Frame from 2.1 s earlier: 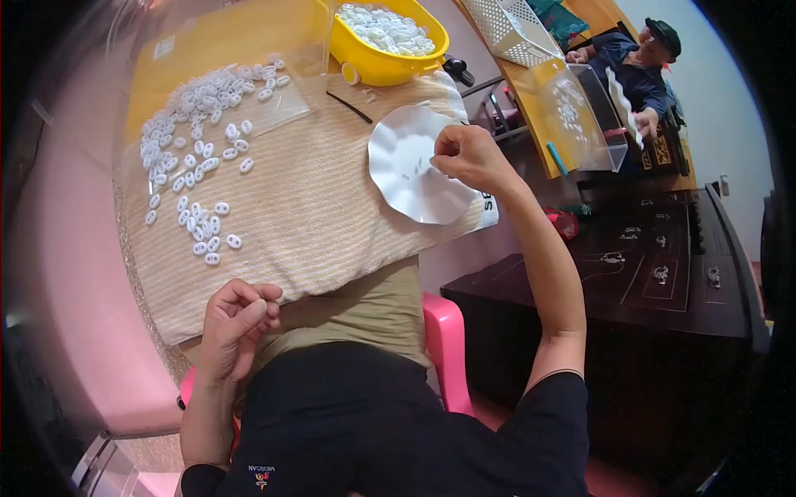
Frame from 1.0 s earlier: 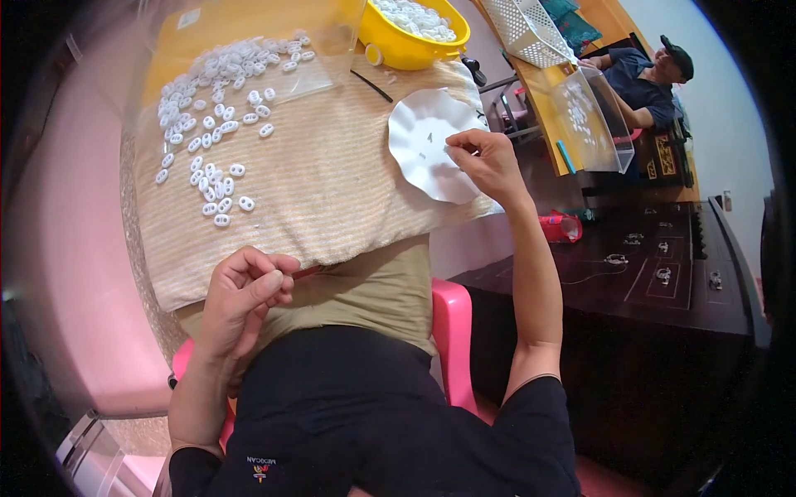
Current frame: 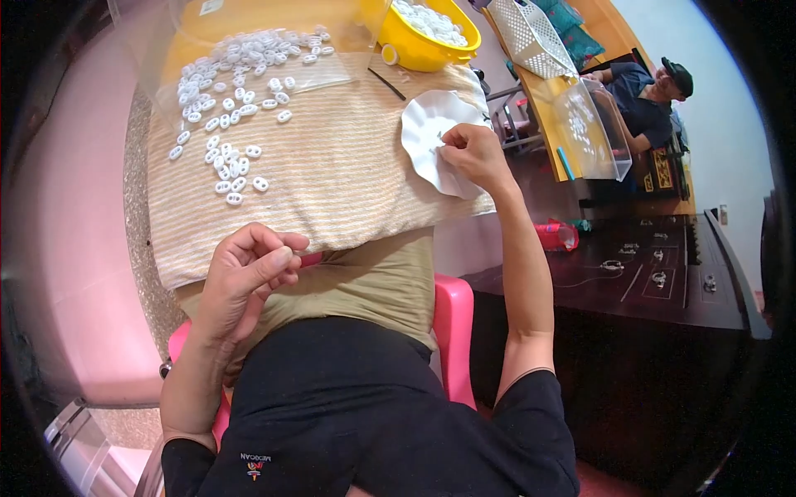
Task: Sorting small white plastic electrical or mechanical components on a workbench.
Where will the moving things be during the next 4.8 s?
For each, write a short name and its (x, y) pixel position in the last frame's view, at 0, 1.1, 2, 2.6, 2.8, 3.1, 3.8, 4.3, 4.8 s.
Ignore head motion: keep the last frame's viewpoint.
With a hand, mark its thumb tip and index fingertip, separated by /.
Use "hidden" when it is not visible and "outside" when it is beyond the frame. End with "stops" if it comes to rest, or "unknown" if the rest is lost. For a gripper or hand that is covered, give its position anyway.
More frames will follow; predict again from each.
left hand: (286, 252)/(280, 249) (286, 258)/(282, 255) (290, 261)/(286, 256) (296, 265)/(294, 258) stops
right hand: (446, 149)/(447, 144) (454, 155)/(452, 149) (466, 142)/(469, 139) (476, 142)/(477, 138) (460, 140)/(462, 136) (445, 131)/(446, 124) (473, 129)/(473, 124) (473, 142)/(475, 139) (457, 135)/(455, 125)

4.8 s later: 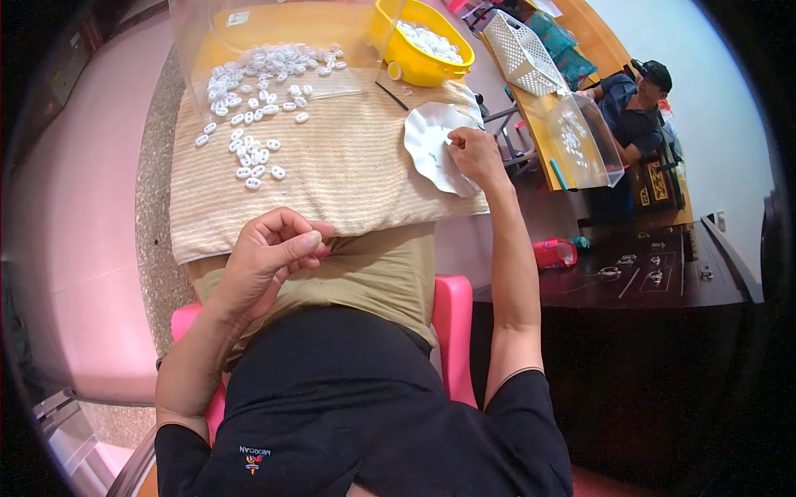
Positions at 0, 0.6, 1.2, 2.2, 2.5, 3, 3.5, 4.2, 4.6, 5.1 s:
right hand: (454, 144)/(453, 136) (452, 146)/(452, 140) (453, 148)/(452, 143) (447, 146)/(447, 138) (453, 141)/(452, 134) (436, 158)/(439, 150) (437, 158)/(439, 151) (456, 140)/(457, 138) (471, 142)/(473, 139) (491, 171)/(493, 169)

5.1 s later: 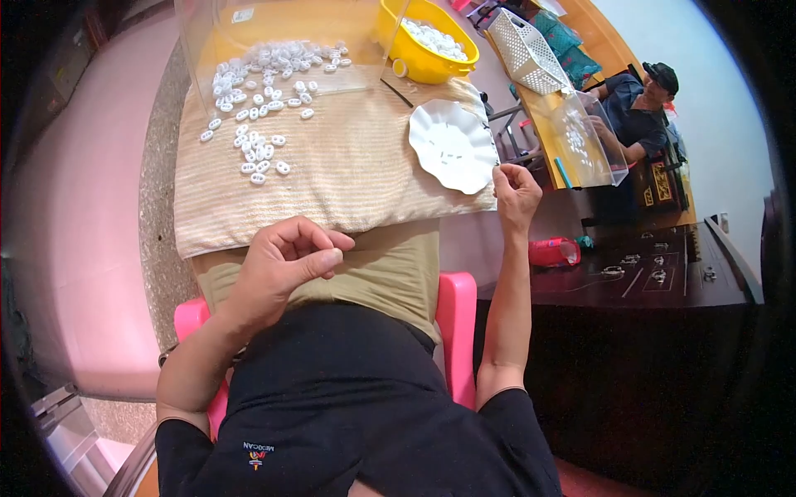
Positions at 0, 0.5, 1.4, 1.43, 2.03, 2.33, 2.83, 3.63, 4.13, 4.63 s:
white scalloped dish: (453, 147) (449, 143) (438, 147) (438, 146) (429, 138) stops
small white plastic plunger insert: hidden hidden hidden hidden hidden hidden hidden hidden (296, 195) (307, 216)
left hand: (336, 257)/(332, 250) (342, 265)/(335, 261) (348, 258)/(345, 254) (348, 258)/(345, 254) (345, 254)/(342, 250) (332, 241)/(331, 240) (329, 243)/(329, 242) (310, 220)/(308, 219) (288, 200)/(293, 201) (294, 207)/(299, 207)
right hand: (496, 168)/(498, 167) (471, 182)/(474, 179) (447, 195)/(448, 187) (449, 197)/(449, 189) (394, 139)/(398, 131) (330, 83)/(331, 78) (306, 70)/(307, 63) (318, 90)/(323, 89) (306, 201)/(303, 196) (313, 218)/(310, 213)

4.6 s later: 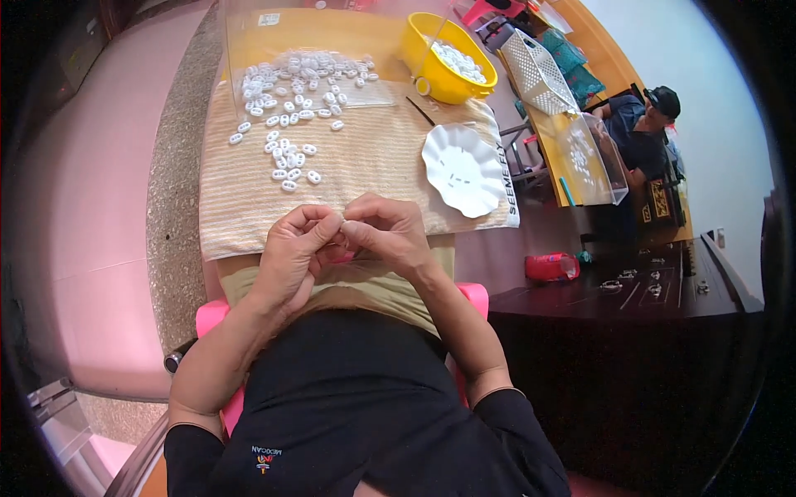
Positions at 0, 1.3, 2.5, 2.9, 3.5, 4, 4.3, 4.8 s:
small white plastic plunger insert: (342, 226) (352, 233) (363, 246) (364, 247) (360, 241) stops
left hand: (331, 216)/(335, 217) (348, 238)/(351, 227) (360, 251)/(363, 241) (361, 250)/(363, 241) (358, 243)/(360, 234) stops
right hand: (349, 228)/(345, 223) (362, 234)/(353, 226) (460, 179)/(456, 167) (458, 185)/(454, 178) (402, 216)/(400, 210) (373, 234)/(367, 233) (372, 237)/(367, 236) (373, 240)/(369, 240)

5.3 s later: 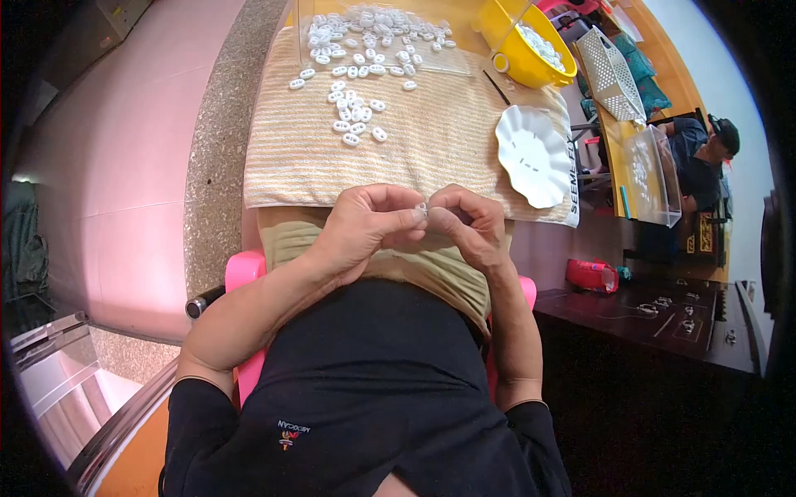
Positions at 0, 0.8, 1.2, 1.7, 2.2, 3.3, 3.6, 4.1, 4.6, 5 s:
small white plastic plunger insert: (422, 209) (416, 208) (419, 206) (417, 200) (401, 181) (392, 176) stops
tiny metal spring: (427, 206) hidden hidden hidden (410, 178) (401, 172) (398, 172) stops
white oval two-hole plastic housing: (358, 128) (358, 128) (358, 128) (358, 128) (358, 128) (402, 127) (413, 128) (411, 156) (403, 166) (402, 167)
left hand: (417, 213)/(421, 203) (415, 213)/(418, 202) (416, 209)/(419, 199) (414, 204)/(417, 194) (397, 187)/(400, 175) (387, 182)/(389, 172) stops
right hand: (434, 213)/(430, 213) (424, 209)/(419, 210) (431, 205)/(420, 208) (437, 198)/(422, 199) (400, 139)/(395, 129) (424, 135)/(418, 123) (424, 139)/(419, 127) (417, 172)/(411, 154) (409, 183)/(402, 166) (407, 186)/(400, 167)

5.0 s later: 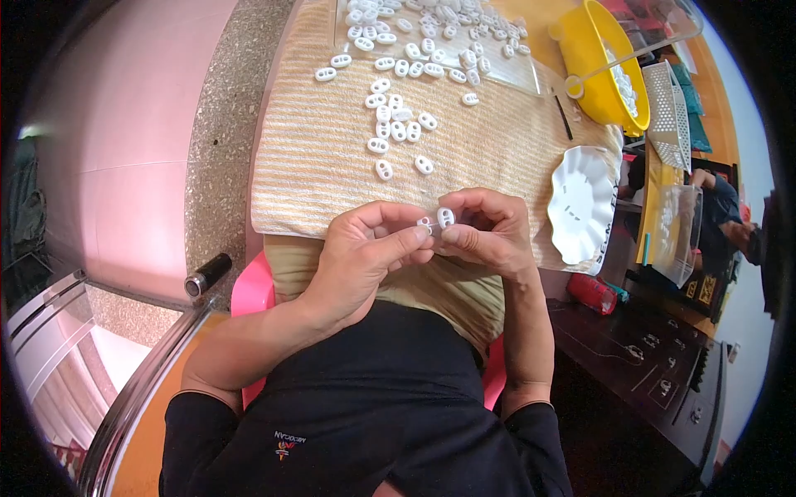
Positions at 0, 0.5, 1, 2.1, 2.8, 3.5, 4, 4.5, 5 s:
small white plastic plunger insert: (424, 225) (424, 225) (424, 225) (430, 228) (438, 235) (444, 242) (449, 247) (450, 256) hidden
white oval two-hole plastic housing: (445, 217) (443, 221) (444, 223) (441, 229) (450, 241) (457, 275) (461, 260) (461, 270) (459, 289)
left hand: (421, 227)/(425, 217) (420, 230)/(424, 219) (420, 231)/(425, 218) (425, 234)/(424, 224) (429, 241)/(431, 226) (438, 262)/(433, 259) (439, 248)/(444, 231) (441, 259)/(447, 244) (444, 274)/(437, 266)
right hand: (445, 232)/(439, 203) (444, 234)/(437, 206) (444, 237)/(440, 209) (439, 245)/(435, 219) (448, 252)/(445, 221) (453, 286)/(451, 250) (455, 266)/(459, 232) (458, 274)/(462, 238) (456, 293)/(458, 254)

